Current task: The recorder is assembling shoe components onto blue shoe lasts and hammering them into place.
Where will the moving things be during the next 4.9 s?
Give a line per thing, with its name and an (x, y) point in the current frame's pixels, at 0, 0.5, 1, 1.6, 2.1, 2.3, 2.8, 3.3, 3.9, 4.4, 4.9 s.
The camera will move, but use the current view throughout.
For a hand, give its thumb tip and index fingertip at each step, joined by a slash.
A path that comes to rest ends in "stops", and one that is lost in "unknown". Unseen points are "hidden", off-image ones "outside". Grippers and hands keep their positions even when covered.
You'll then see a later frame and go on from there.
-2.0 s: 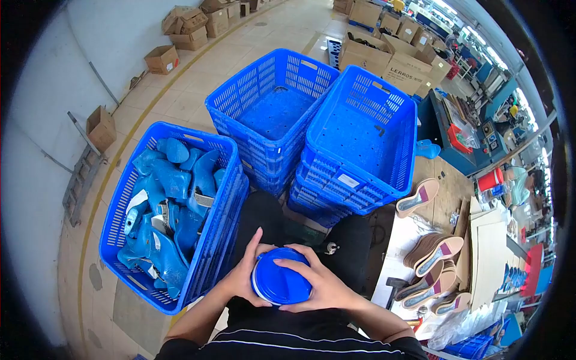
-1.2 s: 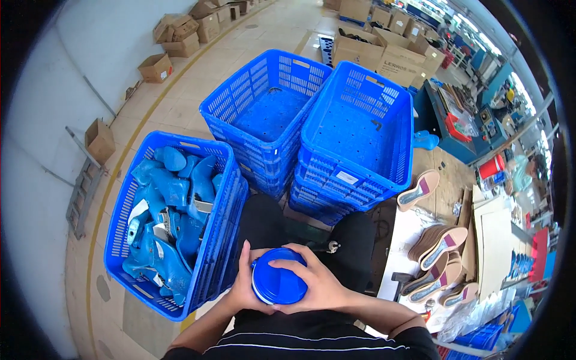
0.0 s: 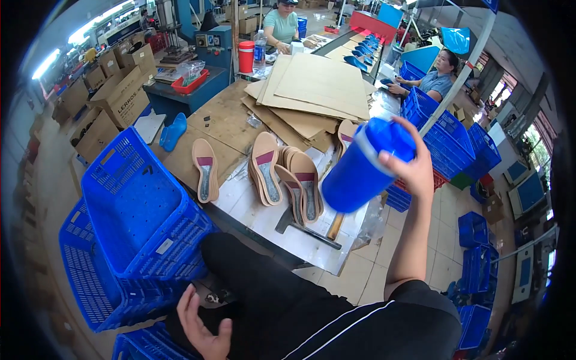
blue lidded drink jug: (367, 165) (380, 157) (343, 95) (227, 118) stops
blue plastic shoe last: outside outside outside outside outside outside outside outside (181, 344) (179, 355) (192, 327)
left hand: (231, 316)/(196, 292) (193, 331)/(170, 321) (200, 326)/(178, 317) outside outside outside outside unknown
right hand: (380, 158)/(392, 122) (380, 144)/(402, 133) (339, 89)/(363, 65) (216, 109)/(220, 86) (247, 123)/(240, 107) (273, 215)/(263, 203) (266, 296)/(255, 291) (262, 352)/(235, 348) outside outside (226, 313)/(222, 314)

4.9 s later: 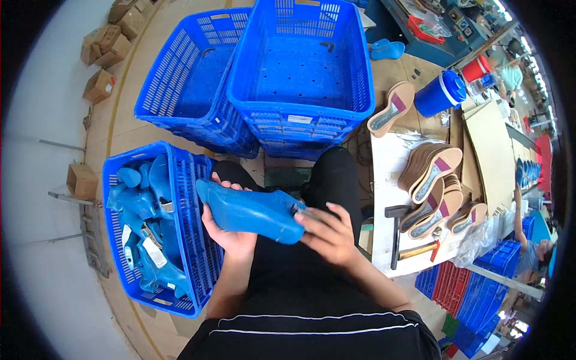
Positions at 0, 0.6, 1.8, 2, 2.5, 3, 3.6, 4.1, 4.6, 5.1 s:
blue plastic shoe last: (250, 211) (263, 203) (260, 212) (260, 214) (260, 213) (261, 212) (258, 207) (250, 221) (251, 216) (254, 214)
tan insole with grey and magenta inserts: (425, 208) (425, 208) (425, 208) (425, 208) (425, 208) (415, 211) (374, 247) (263, 213) (254, 228) (256, 224)
left hand: (204, 206)/(213, 176) (221, 197)/(227, 175) (206, 205)/(219, 184) (208, 209)/(220, 188) (208, 209)/(219, 188) (206, 204)/(221, 183) (204, 193)/(219, 176) (202, 197)/(218, 187) (231, 233)/(224, 203) (231, 230)/(222, 189)
right hand: (304, 236)/(303, 235) (337, 206)/(337, 200) (423, 212)/(435, 211) (429, 212)/(435, 212) (415, 218)/(423, 222) (401, 232)/(409, 241) (375, 276)/(373, 265) (325, 228)/(301, 208) (310, 226)/(292, 200) (312, 225)/(306, 196)

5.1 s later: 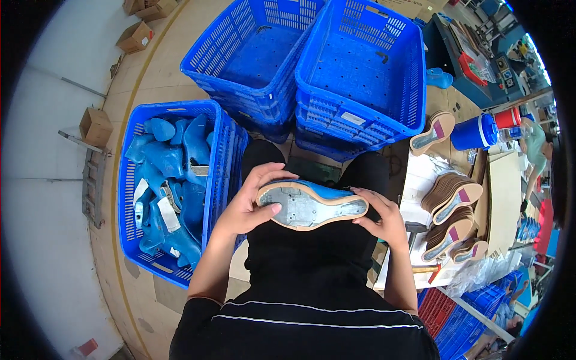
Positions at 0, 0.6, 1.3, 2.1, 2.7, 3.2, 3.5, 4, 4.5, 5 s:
tan insole with grey and magenta inserts: (311, 207) (318, 207) (324, 212) (335, 216) (333, 214) (327, 217) (324, 217) stops
left hand: (281, 208)/(282, 164) (277, 233)/(273, 165) (272, 223)/(272, 181) (274, 221)/(292, 195) (276, 224)/(296, 196) (277, 227)/(297, 200) (279, 230)/(297, 202) stops
right hand: (353, 221)/(356, 192) (349, 220)/(353, 191) (345, 219)/(348, 189) (342, 221)/(346, 190) (344, 221)/(345, 190) (347, 221)/(347, 189) (348, 220)/(347, 189) (348, 222)/(346, 190) (352, 218)/(348, 189) (351, 218)/(348, 189)

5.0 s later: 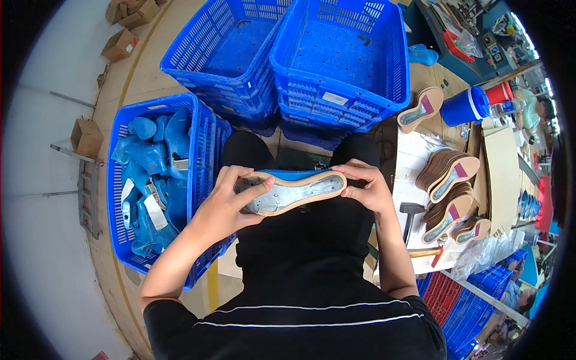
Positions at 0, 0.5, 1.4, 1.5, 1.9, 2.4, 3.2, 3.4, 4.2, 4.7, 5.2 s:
blue plastic shoe last: (290, 182) (289, 182) (288, 184) (289, 184) (288, 185) (268, 195) (272, 198) (271, 198) (295, 188) stops
tan insole with grey and magenta inserts: (292, 192) (292, 194) (292, 195) (293, 195) (291, 196) (271, 199) (273, 200) (272, 199) (299, 200) stops
left hand: (259, 217)/(275, 186) (263, 219)/(276, 188) (269, 221)/(275, 187) (266, 222)/(276, 189) (261, 223)/(275, 192) (264, 222)/(277, 188) (256, 219)/(244, 187) (256, 220)/(242, 185) (286, 213)/(297, 188) (287, 216)/(291, 192) (288, 218)/(291, 195)
right hand: (338, 199)/(333, 169) (339, 194)/(333, 166) (336, 202)/(333, 168) (338, 201)/(333, 169) (327, 213)/(325, 161) (301, 190)/(280, 171) (306, 194)/(280, 171) (305, 193)/(280, 171) (317, 207)/(313, 174) (338, 200)/(330, 172) (336, 202)/(329, 174)

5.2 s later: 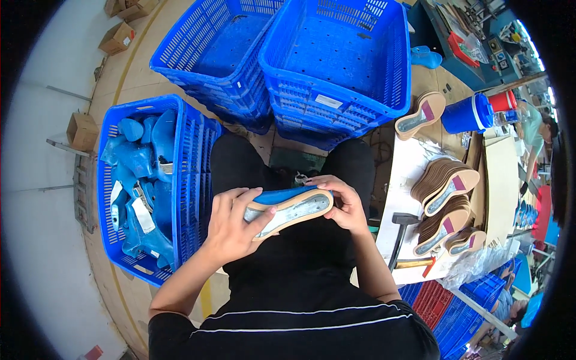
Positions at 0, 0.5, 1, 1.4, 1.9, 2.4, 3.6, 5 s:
black hammer: (400, 236) (400, 236) (400, 236) (400, 236) (400, 236) (400, 236) (403, 238) (343, 236)
left hand: (272, 230)/(275, 209) (274, 230)/(274, 207) (275, 230)/(275, 208) (257, 240)/(275, 214) (250, 241)/(260, 208) (248, 242)/(258, 212) (252, 222)/(276, 211) (254, 211)/(288, 197)
right hand: (323, 217)/(316, 186) (325, 221)/(320, 180) (316, 221)/(311, 186) (315, 222)/(310, 185) (315, 221)/(309, 184) (330, 207)/(314, 180) (393, 232)/(405, 228) (352, 233)/(357, 233)

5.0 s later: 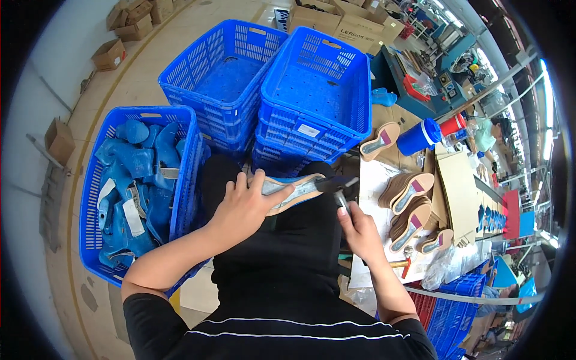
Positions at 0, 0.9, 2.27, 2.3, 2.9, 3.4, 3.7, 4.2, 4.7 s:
blue plastic shoe last: (284, 187) (281, 187) (281, 188) (280, 188) (273, 184) (286, 182) (270, 169) (301, 84) hidden
tan insole with grey and magenta inserts: (288, 194) (288, 192) (284, 196) (283, 196) (274, 192) (276, 148) (253, 125) hidden hidden
black hammer: (341, 196) (490, 219) (367, 224) (367, 224) (368, 218) (368, 218) (368, 218) (368, 218) hidden
left hand: (259, 201)/(289, 186) (259, 202)/(289, 186) (247, 207)/(249, 170) (247, 208)/(247, 171) (229, 194)/(235, 163) (249, 172)/(239, 151) (250, 124)/(248, 131) (237, 132)/(229, 123) (145, 199)/(136, 199)
right hand: (342, 209)/(344, 215) (481, 244)/(469, 217) (360, 222)/(359, 233) (360, 223)/(360, 234) (353, 219)/(363, 208) (336, 176)/(318, 180) (306, 199)/(300, 187) (314, 120)/(314, 86) (318, 120)/(311, 113)

